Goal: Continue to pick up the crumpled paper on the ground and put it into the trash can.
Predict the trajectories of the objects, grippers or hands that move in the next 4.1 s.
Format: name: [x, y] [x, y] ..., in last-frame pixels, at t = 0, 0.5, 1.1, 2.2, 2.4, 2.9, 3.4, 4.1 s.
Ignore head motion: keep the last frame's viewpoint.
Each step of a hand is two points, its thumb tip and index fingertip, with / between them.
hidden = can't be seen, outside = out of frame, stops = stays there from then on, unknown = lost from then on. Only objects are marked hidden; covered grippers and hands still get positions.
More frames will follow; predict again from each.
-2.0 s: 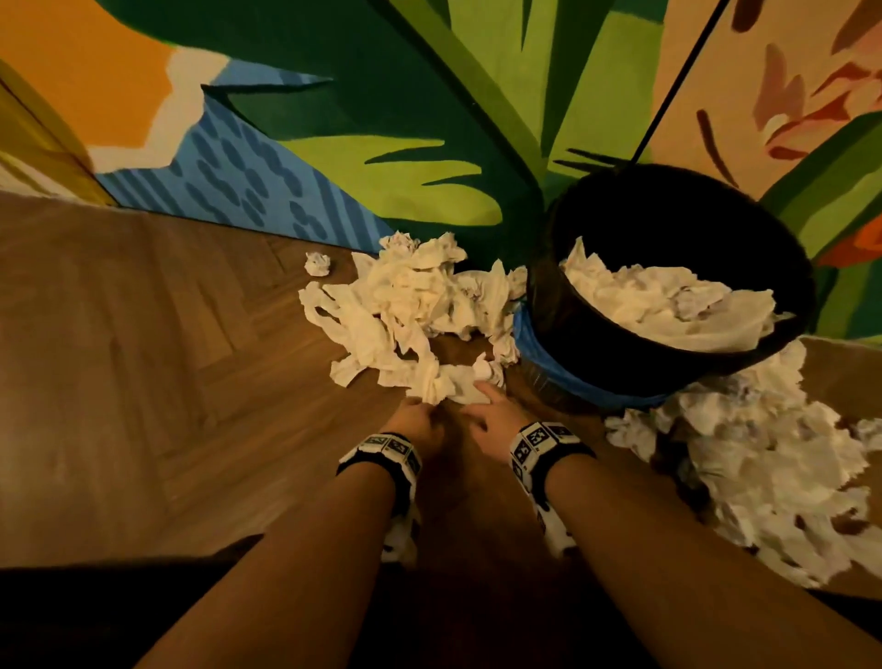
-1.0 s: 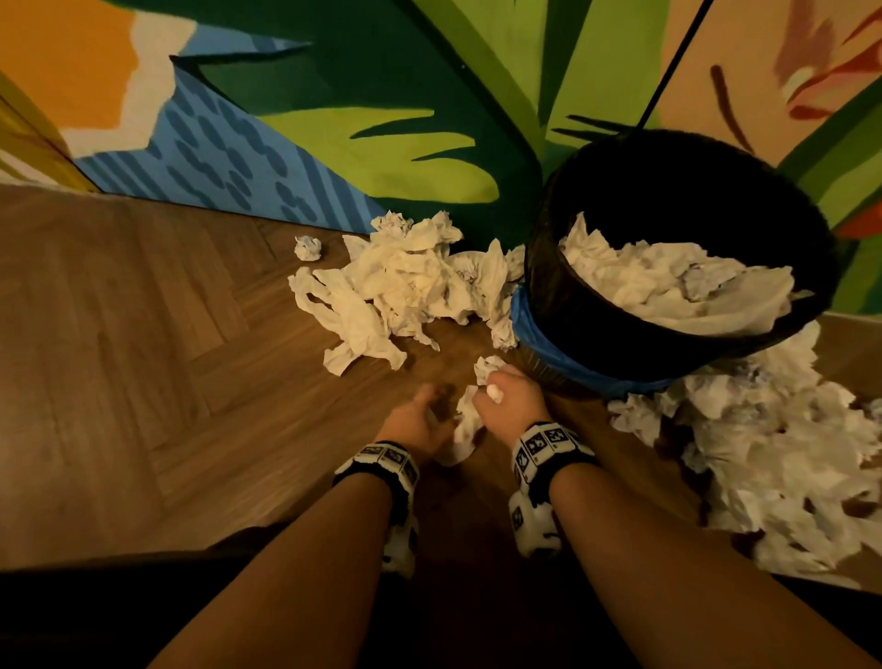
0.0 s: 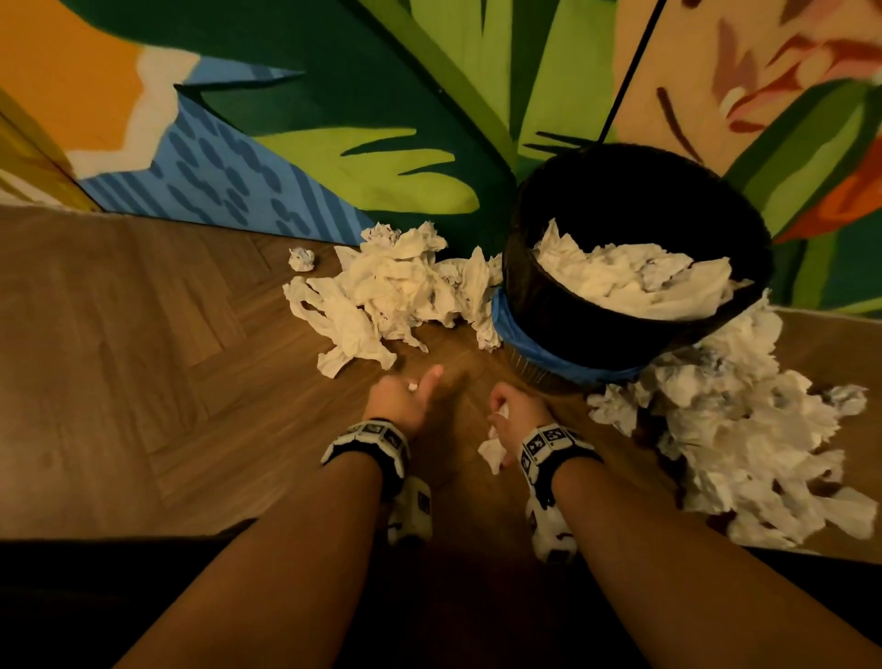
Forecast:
crumpled white paper wad: [493, 444] [542, 187] hidden hidden hidden hidden hidden hidden
crumpled white tissue: [412, 386] [401, 202] hidden hidden hidden hidden hidden hidden
crumpled white tissue strips: hidden hidden hidden hidden hidden [440, 298] [420, 329] [444, 367]
left hand: [436, 365]/[428, 405] [397, 205]/[412, 197] [593, 228]/[582, 245] [370, 325]/[384, 319] [389, 359]/[388, 339] [378, 364]/[377, 364] [334, 346]/[337, 343] [340, 362]/[347, 363]
right hand: [488, 426]/[489, 417] [520, 110]/[516, 153] [662, 232]/[655, 249] [423, 285]/[422, 290] [437, 319]/[434, 319] [436, 314]/[440, 318] [450, 305]/[441, 293] [459, 346]/[450, 334]

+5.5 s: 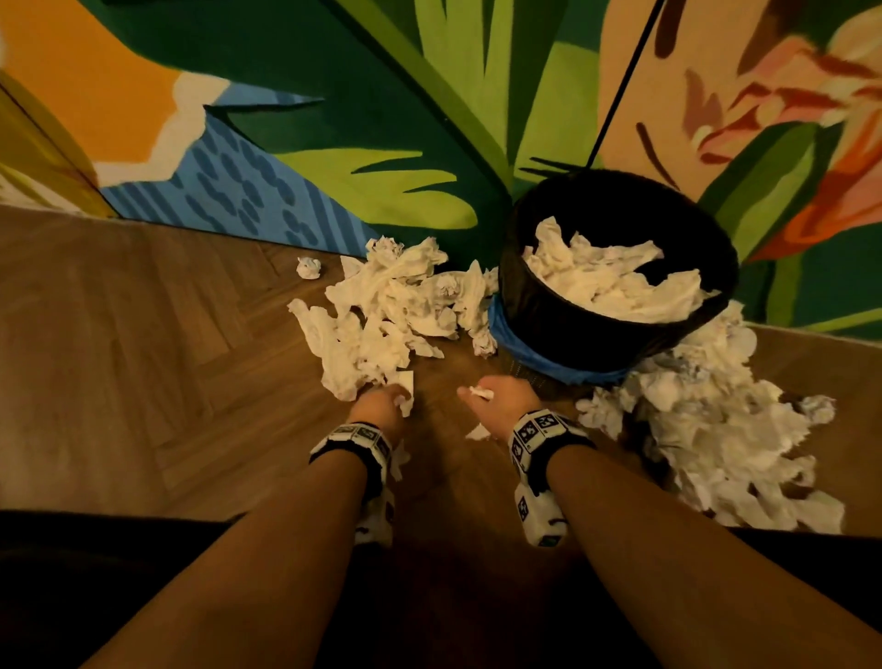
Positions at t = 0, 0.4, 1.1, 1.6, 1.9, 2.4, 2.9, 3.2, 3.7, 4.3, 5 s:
crumpled white tissue strips: [481, 408] [488, 414] [491, 253] [686, 218] hidden hidden hidden hidden hidden hidden hidden
crumpled white tissue bunch: [400, 392] [430, 398] [384, 257] [560, 185] [602, 217] hidden hidden hidden hidden hidden hidden
twisted white tissue: hidden hidden hidden hidden hidden hidden hidden hidden hidden [417, 344] [433, 355]
left hand: [398, 405]/[405, 393] [432, 408]/[430, 404] [424, 241]/[404, 267] [557, 162]/[548, 175] [588, 221]/[588, 214] [593, 268]/[557, 286] [593, 281]/[566, 284] [575, 223]/[584, 219] [370, 233]/[388, 235] [375, 371]/[369, 356] [383, 356]/[380, 362]
right hand: [460, 388]/[481, 409] [494, 418]/[473, 402] [456, 254]/[477, 270] [664, 195]/[656, 233] [639, 269]/[616, 243] [625, 274]/[644, 303] [633, 275]/[611, 278] [652, 237]/[636, 232] [473, 217]/[457, 206] [434, 372]/[425, 370] [454, 357]/[443, 349]

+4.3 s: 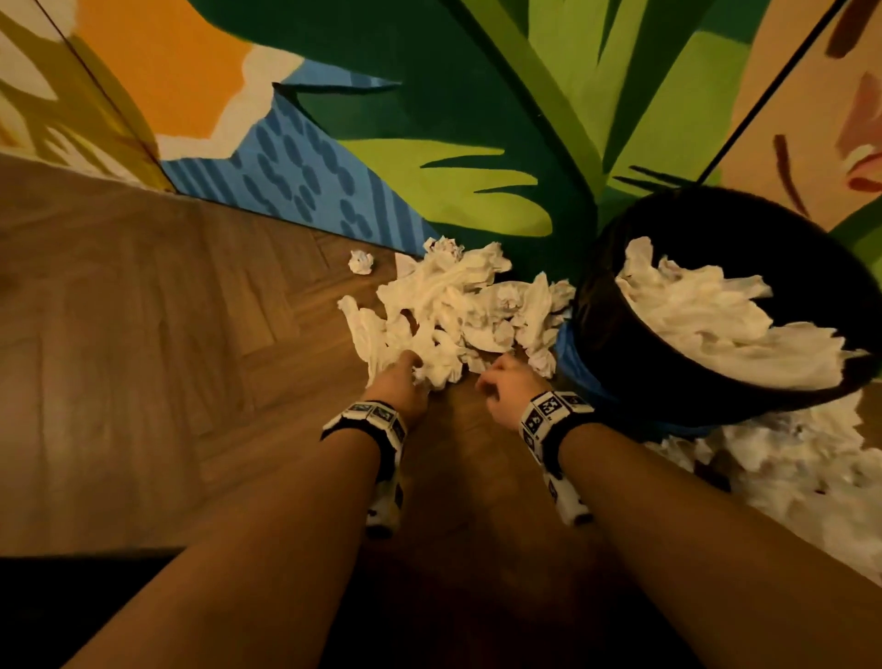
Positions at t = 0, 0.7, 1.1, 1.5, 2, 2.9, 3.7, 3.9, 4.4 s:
twisted white tissue: [473, 360] [489, 375] [504, 395] [491, 411] [490, 410] [540, 289] hidden hidden hidden
crumpled white paper wad: [438, 361] [443, 369] [410, 389] [435, 422] [398, 391] [410, 283] hidden hidden hidden
left hand: [426, 385]/[420, 368] [436, 371]/[432, 376] [382, 363]/[379, 354] [435, 434]/[439, 402] [402, 382]/[402, 369] [423, 294]/[439, 278] [701, 338]/[687, 343] [719, 325]/[666, 349] [721, 336]/[650, 330]
right hand: [489, 394]/[479, 389] [511, 378]/[499, 367] [515, 392]/[514, 396] [482, 394]/[485, 401] [476, 388]/[474, 397] [486, 309]/[499, 305] [743, 360]/[748, 331] [755, 345]/[745, 342] [754, 342]/[748, 371]

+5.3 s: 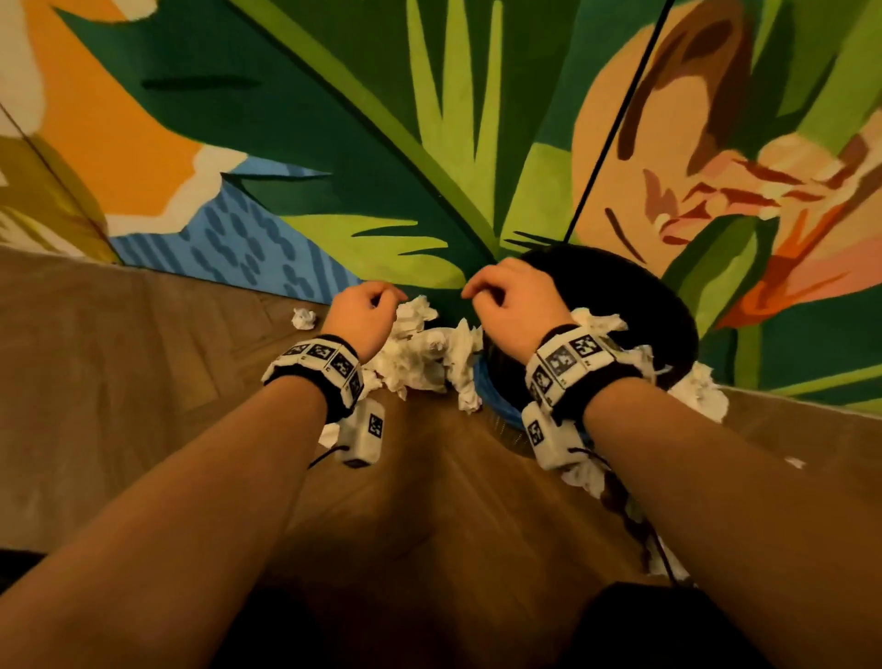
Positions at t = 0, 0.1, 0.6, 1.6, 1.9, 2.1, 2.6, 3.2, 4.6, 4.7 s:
long white tissue bunch: [324, 380] [324, 380] [324, 380] [350, 418] [351, 422] [356, 426] [373, 439] [415, 432] hidden hidden
long white tissue strip: hidden hidden hidden [428, 468] [428, 466] [437, 468] [474, 488] [457, 379] hidden hidden
left hand: [389, 288]/[410, 299] [373, 312]/[390, 322] [358, 444]/[353, 427] [383, 446]/[377, 440] [393, 485]/[385, 474] [367, 453]/[370, 447] [384, 470]/[384, 437] [414, 434]/[414, 433] [573, 343]/[535, 361] [573, 344]/[533, 366]
right hand: [482, 291]/[465, 298] [447, 313]/[432, 321] [441, 423]/[440, 399] [453, 461]/[450, 453] [417, 464]/[432, 446] [446, 474]/[430, 458] [453, 470]/[469, 485] [420, 375]/[443, 397] [600, 346]/[597, 362] [601, 346]/[601, 374]

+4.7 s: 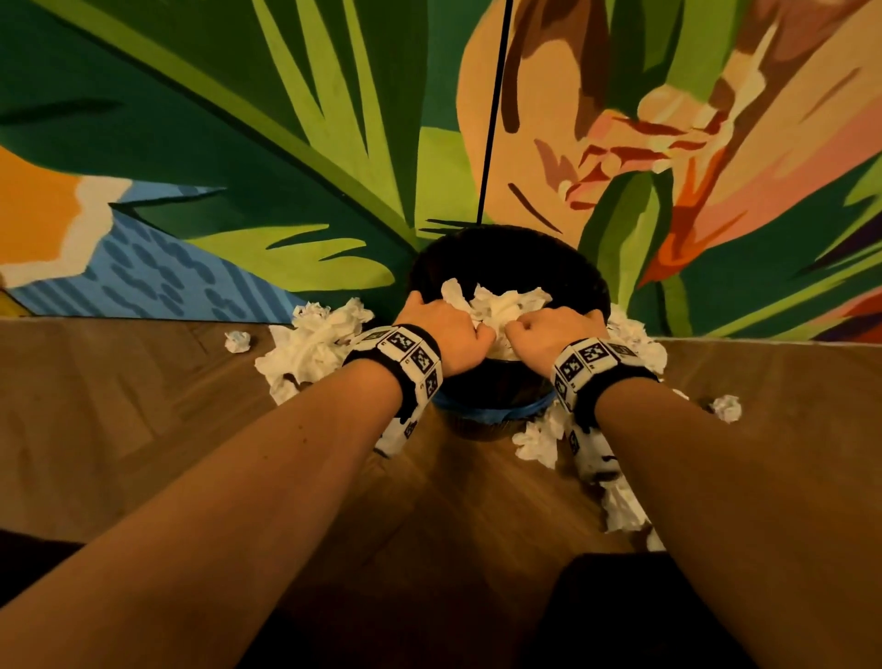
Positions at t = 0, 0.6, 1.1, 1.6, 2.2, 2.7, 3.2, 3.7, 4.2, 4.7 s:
crumpled white tissue bunch: hidden hidden hidden [387, 371] [391, 393] [395, 441] [381, 428] [386, 428] [362, 393] [470, 253]
crumpled white tissue: hidden hidden hidden [354, 384] [366, 401] [335, 426] [352, 425] [322, 411] [287, 373] [329, 242]
left hand: [485, 324]/[450, 353] [448, 270]/[453, 274] [277, 310]/[291, 329] [349, 395]/[350, 380] [368, 400]/[364, 402] [323, 407]/[318, 409] [342, 397]/[351, 376] [310, 390]/[312, 382] [285, 352]/[283, 336] [339, 237]/[355, 247]
right hand: [514, 322]/[522, 349] [503, 285]/[487, 280] [349, 302]/[332, 299] [378, 402]/[377, 384] [382, 403]/[385, 401] [404, 432]/[397, 427] [395, 409]/[373, 387] [388, 406]/[380, 401] [350, 381]/[344, 381] [483, 247]/[457, 249]

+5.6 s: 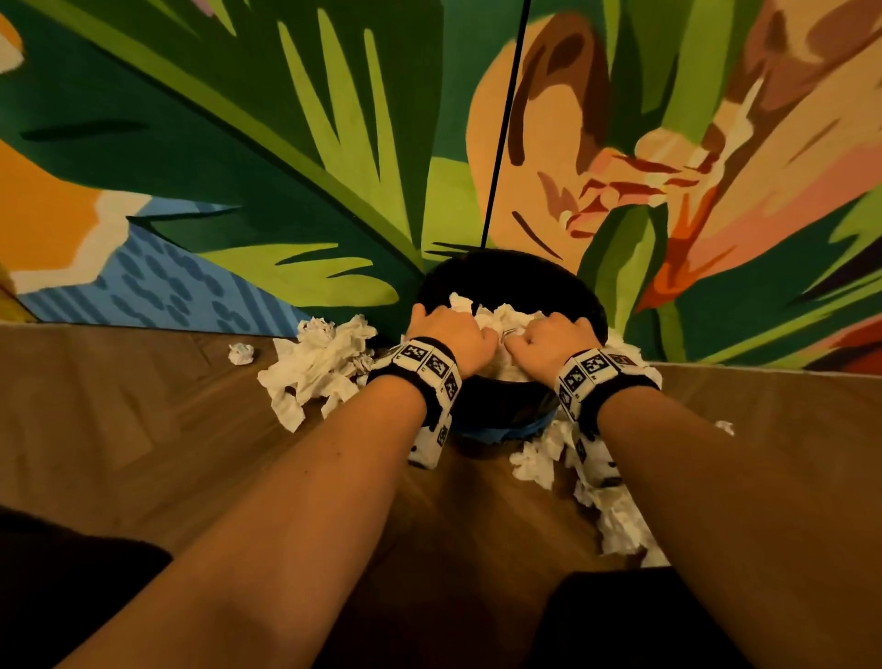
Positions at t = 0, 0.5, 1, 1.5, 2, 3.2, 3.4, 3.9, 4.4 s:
curled white tissue: [411, 435] [411, 435] [411, 435] [411, 435] hidden [395, 442] [400, 432] [387, 443] [400, 492]
small crumpled white paper: hidden hidden hidden [348, 399] hidden [363, 420] [324, 414] [333, 412] [322, 415]
left hand: [488, 326]/[461, 352] [487, 333]/[460, 358] [411, 270]/[420, 300] [326, 351]/[332, 374] [322, 418]/[320, 413] [353, 407]/[350, 408] [318, 408]/[315, 412] [343, 425]/[329, 426] [349, 437]/[344, 406]
right hand: [513, 337]/[534, 364] [518, 348]/[515, 348] [486, 275]/[481, 277] [336, 311]/[333, 313] [304, 393]/[295, 395] [393, 432]/[391, 434] [385, 425]/[393, 432] [385, 422]/[376, 392] [391, 469]/[402, 458]

